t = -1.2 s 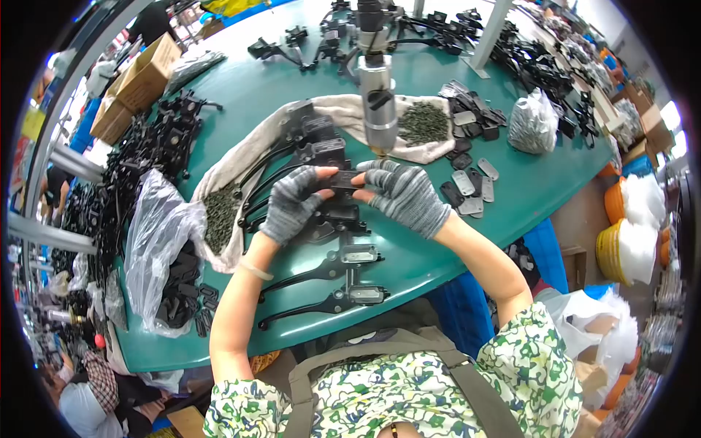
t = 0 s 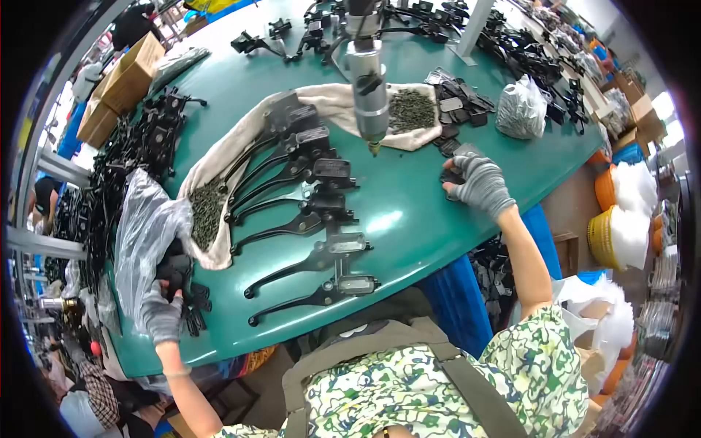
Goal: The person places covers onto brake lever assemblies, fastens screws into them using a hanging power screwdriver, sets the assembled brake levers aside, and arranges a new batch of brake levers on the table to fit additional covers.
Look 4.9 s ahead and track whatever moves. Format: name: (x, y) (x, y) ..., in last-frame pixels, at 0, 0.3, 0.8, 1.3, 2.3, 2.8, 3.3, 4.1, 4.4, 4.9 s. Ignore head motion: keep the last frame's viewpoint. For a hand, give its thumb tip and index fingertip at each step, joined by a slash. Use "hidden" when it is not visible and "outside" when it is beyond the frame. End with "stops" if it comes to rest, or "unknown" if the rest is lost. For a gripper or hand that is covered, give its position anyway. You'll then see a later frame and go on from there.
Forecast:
black reservoir cover: (451, 176) (424, 200) (420, 205) (419, 212) (337, 197) stops
black reservoir cover: hidden hidden hidden hidden hidden (439, 210) (424, 214) (439, 220) (440, 218) (412, 225)
black rubber gasket: (171, 289) (202, 289) (315, 202) (334, 202) hidden hidden hidden hidden hidden hidden
black rubber gasket: hidden hidden hidden hidden hidden hidden hidden (205, 276) (198, 267) (347, 244)
left hand: (175, 294)/(166, 285) (207, 299)/(196, 287) (306, 220)/(301, 197) (322, 215)/(320, 201) (329, 217)/(330, 195) (193, 299)/(191, 291) (197, 286)/(191, 274) (214, 276)/(206, 268) (202, 274)/(192, 265) (341, 255)/(343, 232)
right hand: (448, 187)/(449, 165) (425, 208)/(419, 173) (424, 214)/(428, 189) (431, 216)/(418, 202) (446, 191)/(448, 176) (436, 213)/(427, 206) (433, 235)/(428, 197) (430, 218)/(412, 200) (449, 216)/(428, 201) (415, 242)/(414, 218)

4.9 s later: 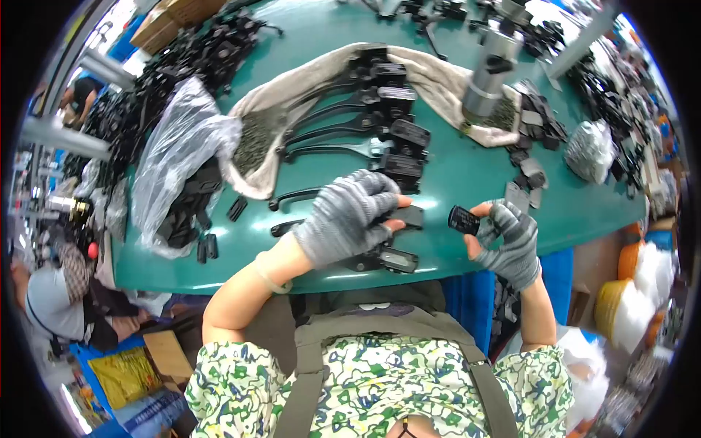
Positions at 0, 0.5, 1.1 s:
black reservoir cover: (464, 220) (422, 212) (408, 215)
left hand: (395, 226)/(406, 202) (387, 230)/(389, 205) (236, 209)/(231, 202)
right hand: (470, 238)/(479, 214) (416, 232)/(421, 206) (510, 212)/(522, 203)

